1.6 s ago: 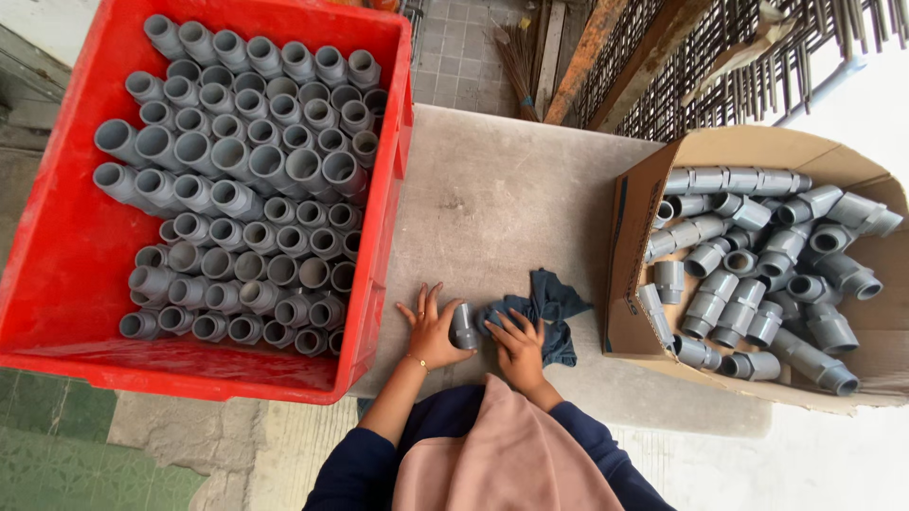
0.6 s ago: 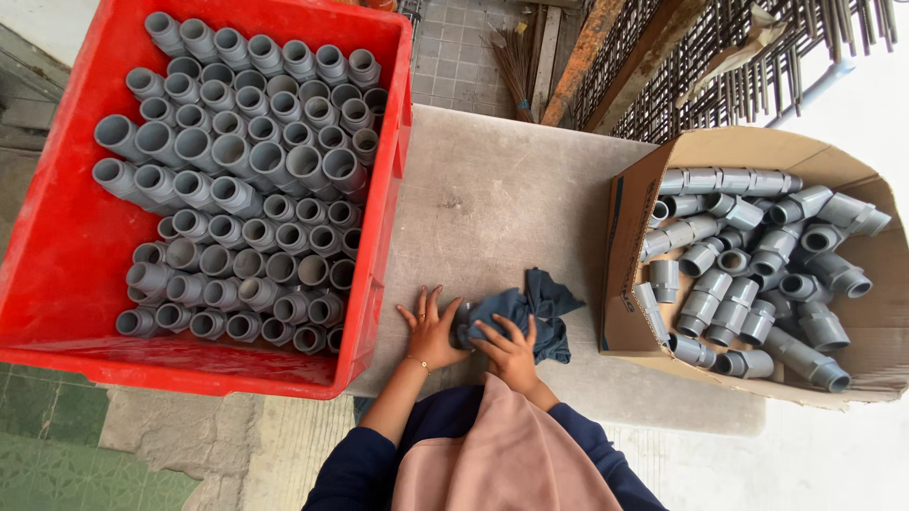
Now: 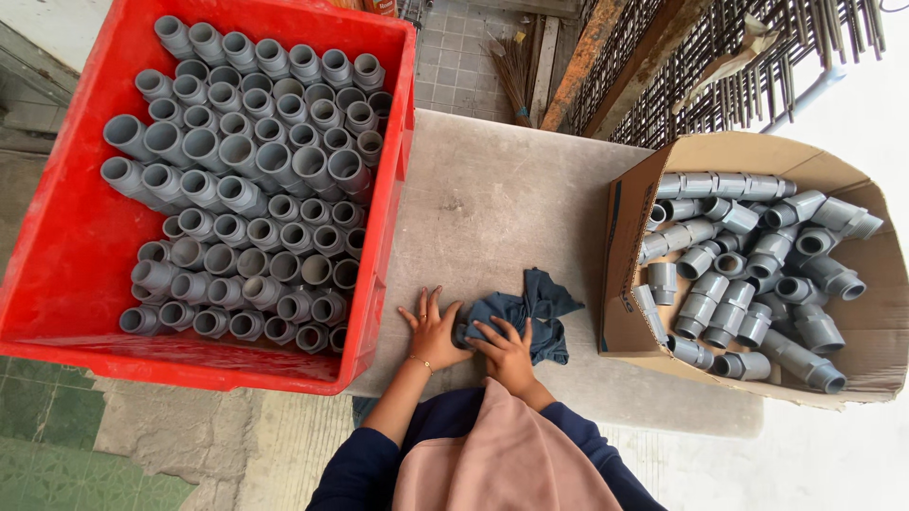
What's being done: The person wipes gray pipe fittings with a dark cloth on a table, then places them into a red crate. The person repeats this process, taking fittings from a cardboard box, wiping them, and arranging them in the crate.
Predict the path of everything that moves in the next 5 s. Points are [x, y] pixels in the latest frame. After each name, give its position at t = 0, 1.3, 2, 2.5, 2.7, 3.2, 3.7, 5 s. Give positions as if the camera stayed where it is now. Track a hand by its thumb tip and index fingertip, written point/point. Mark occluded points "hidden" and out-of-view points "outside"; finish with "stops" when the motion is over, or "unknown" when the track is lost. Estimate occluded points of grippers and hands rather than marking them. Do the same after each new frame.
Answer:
right hand: [486, 346]/[465, 340] [489, 335]/[476, 323] [488, 348]/[472, 345] [499, 347]/[487, 344] [496, 341]/[482, 335] [487, 346]/[473, 342] [478, 349]/[467, 345] [482, 329]/[477, 315]

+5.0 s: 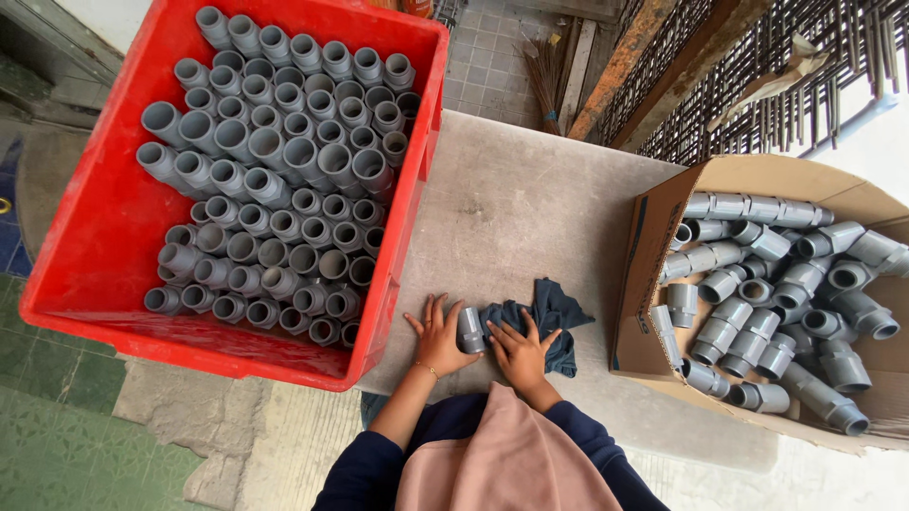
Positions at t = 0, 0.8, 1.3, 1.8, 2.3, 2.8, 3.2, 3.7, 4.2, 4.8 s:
gray pipe fitting: [470, 329] [470, 325] [471, 324] [471, 311] [392, 289] [288, 197] [302, 196] stops
left hand: [475, 357]/[463, 302] [474, 353]/[464, 297] [468, 353]/[460, 300] [491, 335]/[454, 294] [409, 340]/[355, 258] [290, 253]/[272, 210] [303, 243]/[292, 207] [297, 252]/[276, 208] [290, 260]/[274, 194] [446, 249]/[442, 166]
right hand: [490, 337]/[486, 323] [485, 329]/[485, 306] [494, 325]/[491, 303] [502, 346]/[508, 311] [393, 319]/[401, 267] [278, 213]/[298, 185] [288, 208]/[316, 189] [296, 211]/[325, 194] [309, 248]/[283, 200] [466, 242]/[449, 189]

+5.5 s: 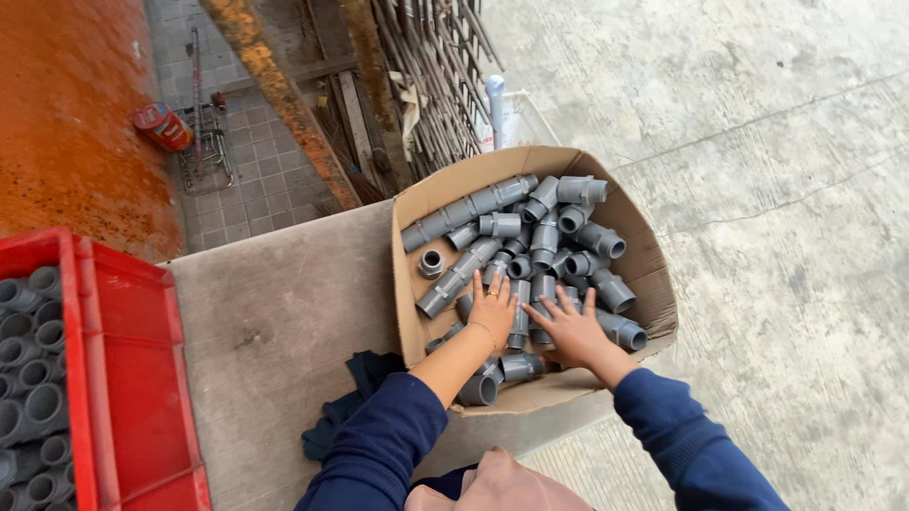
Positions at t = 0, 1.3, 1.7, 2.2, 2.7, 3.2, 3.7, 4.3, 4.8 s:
dark cloth: [352, 400] [352, 400] [352, 400] [370, 391] [377, 394] [370, 400] [370, 400] [366, 401] [377, 396]
gray pipe fitting: [518, 315] [489, 319] [353, 389] [294, 447] [316, 438] stops
left hand: [506, 342]/[516, 296] [480, 339]/[488, 307] [342, 442]/[324, 368] [296, 483]/[263, 437] [317, 475]/[285, 427] [325, 467]/[302, 420] [326, 474]/[290, 419] stops
right hand: [542, 361]/[525, 309] [489, 344]/[491, 296] [359, 435]/[329, 364] [328, 444]/[307, 428] [324, 427]/[318, 411] [316, 446]/[300, 429] [327, 453]/[313, 439] [305, 465]/[292, 439] [313, 434]/[297, 420]

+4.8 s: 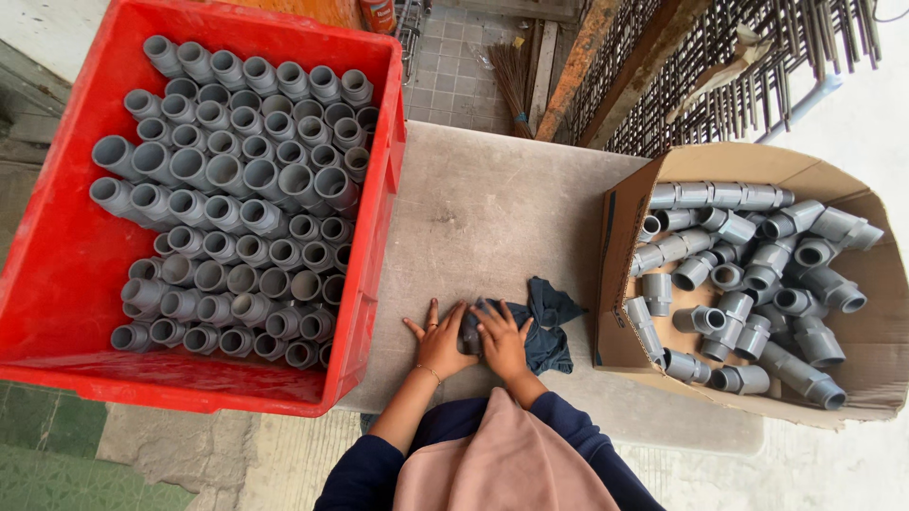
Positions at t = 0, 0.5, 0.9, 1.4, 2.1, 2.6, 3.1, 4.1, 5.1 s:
right hand: [479, 324]/[469, 306] [490, 324]/[485, 305] [478, 322]/[473, 303] [474, 356]/[466, 343] [478, 345]/[470, 326] [473, 335]/[473, 317] [477, 320]/[473, 309] [487, 361]/[465, 348] [484, 363]/[474, 347]

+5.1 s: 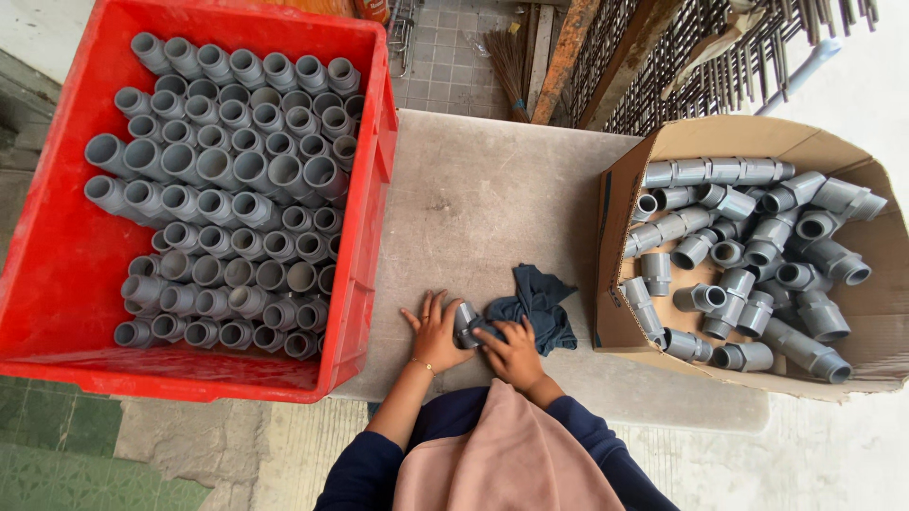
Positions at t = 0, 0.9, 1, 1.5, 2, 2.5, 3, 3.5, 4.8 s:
right hand: [484, 347]/[473, 331] [488, 310]/[482, 295] [487, 310]/[479, 293] [465, 345]/[455, 336] [484, 334]/[479, 320] [486, 315]/[481, 302] [464, 331]/[458, 321] [466, 342]/[459, 332] [483, 319]/[478, 303]

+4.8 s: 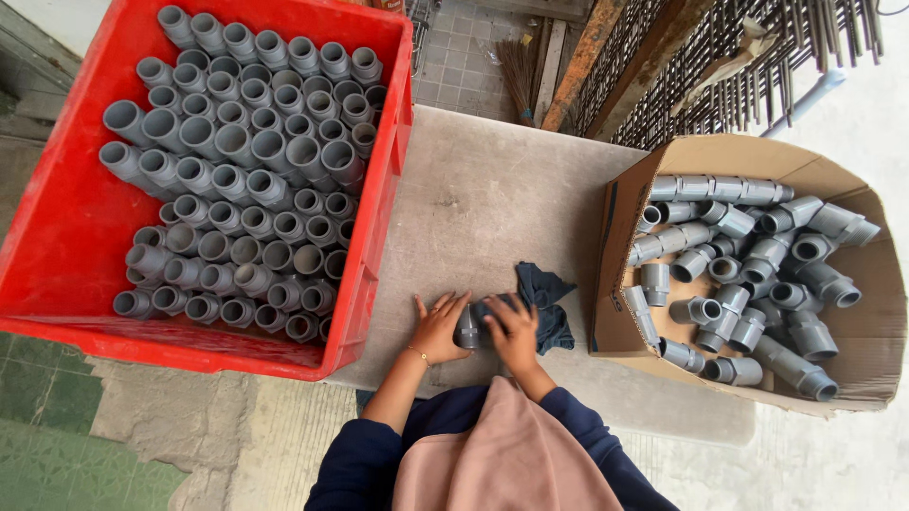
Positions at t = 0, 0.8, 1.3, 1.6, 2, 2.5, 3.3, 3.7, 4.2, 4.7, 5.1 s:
gray pipe fitting: [467, 326] [468, 320] [464, 323] [463, 320] [468, 320] [467, 320] [467, 327] [468, 313] [341, 225] [295, 199] [292, 191]
left hand: [467, 356]/[471, 293] [465, 350]/[462, 286] [459, 353]/[459, 288] [464, 351]/[463, 289] [469, 347]/[467, 287] [471, 346]/[465, 291] [472, 354]/[463, 297] [494, 333]/[445, 293] [363, 307]/[323, 243] [294, 239]/[285, 210] [284, 229]/[286, 204]
right hand: [484, 315]/[481, 299] [468, 340]/[464, 331] [484, 333]/[479, 320] [467, 336]/[460, 326] [472, 330]/[466, 318] [471, 314]/[468, 301] [481, 348]/[471, 338] [492, 347]/[501, 301] [342, 250]/[352, 207] [296, 221]/[311, 188] [294, 210]/[314, 181]

